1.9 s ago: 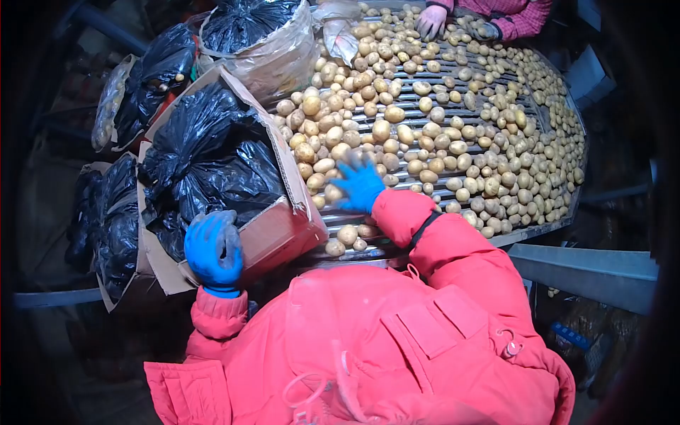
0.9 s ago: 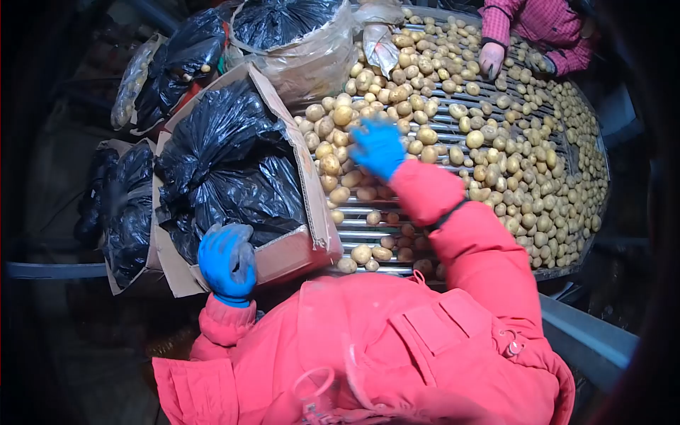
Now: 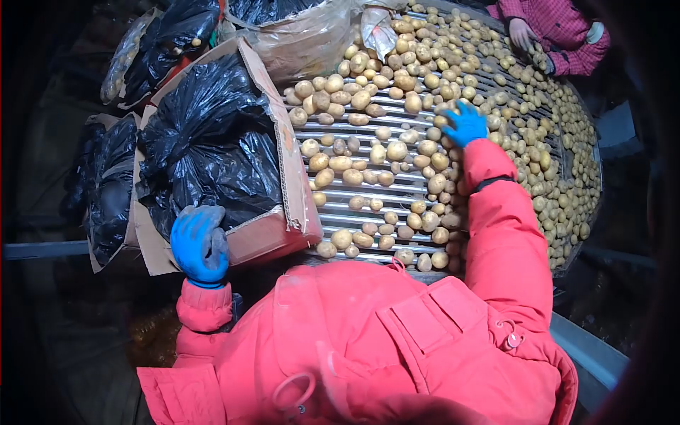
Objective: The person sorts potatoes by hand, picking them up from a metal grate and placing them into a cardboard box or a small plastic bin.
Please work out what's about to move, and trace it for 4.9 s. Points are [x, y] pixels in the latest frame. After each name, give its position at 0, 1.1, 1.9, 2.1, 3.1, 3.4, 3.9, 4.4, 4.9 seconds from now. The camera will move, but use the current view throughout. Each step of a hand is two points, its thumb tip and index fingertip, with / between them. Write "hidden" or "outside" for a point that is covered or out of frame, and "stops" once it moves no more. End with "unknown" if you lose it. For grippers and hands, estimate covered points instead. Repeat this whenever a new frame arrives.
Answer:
handful of small potatoes: hidden hidden hidden [390, 168] [347, 152] [365, 185] [427, 232] hidden hidden
right hand: [443, 128]/[443, 110] [403, 177]/[405, 167] [385, 170]/[385, 160] [386, 171]/[384, 164] [339, 157]/[347, 144] [360, 175]/[363, 184] [449, 219]/[419, 214] [452, 311]/[445, 313] [399, 243]/[401, 230]

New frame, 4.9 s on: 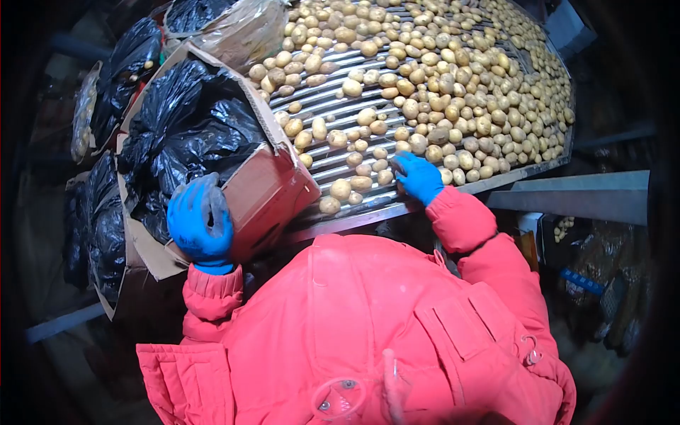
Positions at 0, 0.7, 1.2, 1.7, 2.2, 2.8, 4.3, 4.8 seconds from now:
small yellow potato: [386, 176] [367, 169] [430, 182] [462, 237] hidden hidden hidden hidden
small brownish potato: hidden hidden hidden hidden hidden hidden [319, 103] [407, 121]
right hand: [396, 172]/[394, 160] [373, 172]/[377, 159] [433, 180]/[429, 179] [471, 228]/[472, 228] [390, 149]/[385, 141] [333, 154]/[342, 143] [314, 106]/[314, 103] [418, 116]/[409, 116]

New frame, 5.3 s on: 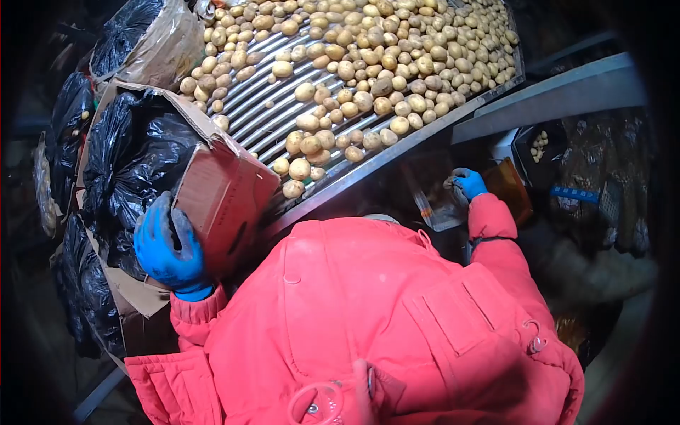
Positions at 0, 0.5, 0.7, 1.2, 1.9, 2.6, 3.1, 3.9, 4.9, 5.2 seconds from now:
round tan potato: hidden hidden hidden [310, 145] [324, 126] hidden hidden hidden hidden hidden
small yellow potato: hidden hidden hidden hidden hidden [341, 115] [448, 186] hidden hidden hidden
left hand: [174, 210]/[166, 196] [180, 220]/[172, 209] [178, 216]/[169, 208] [173, 210]/[162, 201] [172, 210]/[161, 199] [174, 212]/[160, 202] [175, 210]/[163, 200] [174, 208]/[163, 205] [171, 206]/[162, 198] [172, 205]/[161, 197]
right hand: [452, 178]/[455, 172] [422, 162]/[419, 157] [384, 129]/[383, 114] [343, 119]/[334, 111] [316, 123]/[306, 120] [344, 122]/[345, 117] [446, 174]/[449, 168] [310, 101]/[314, 94] [361, 34]/[357, 30] [328, 57]/[326, 44]

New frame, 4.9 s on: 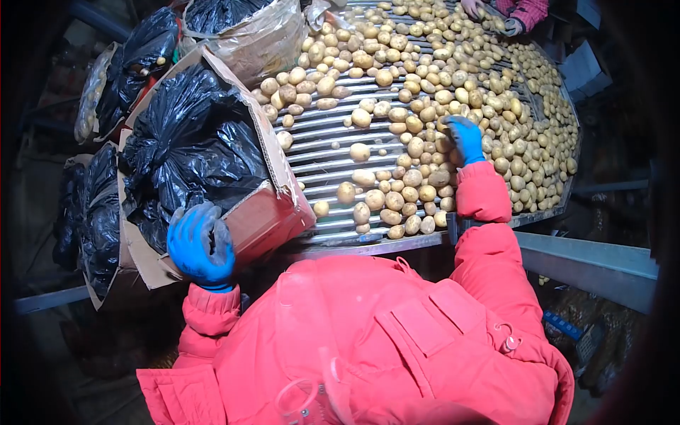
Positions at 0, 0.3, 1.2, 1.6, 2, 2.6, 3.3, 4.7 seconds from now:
handful of small potatoes: hidden hidden [439, 134] [411, 145] [415, 132] [434, 141] [443, 281] hidden
right hand: [445, 121]/[443, 115] [406, 127]/[410, 112] [435, 136]/[434, 126] [410, 138]/[422, 128] [420, 135]/[414, 125] [445, 137]/[434, 128] [455, 270]/[450, 275] [418, 147]/[428, 131]

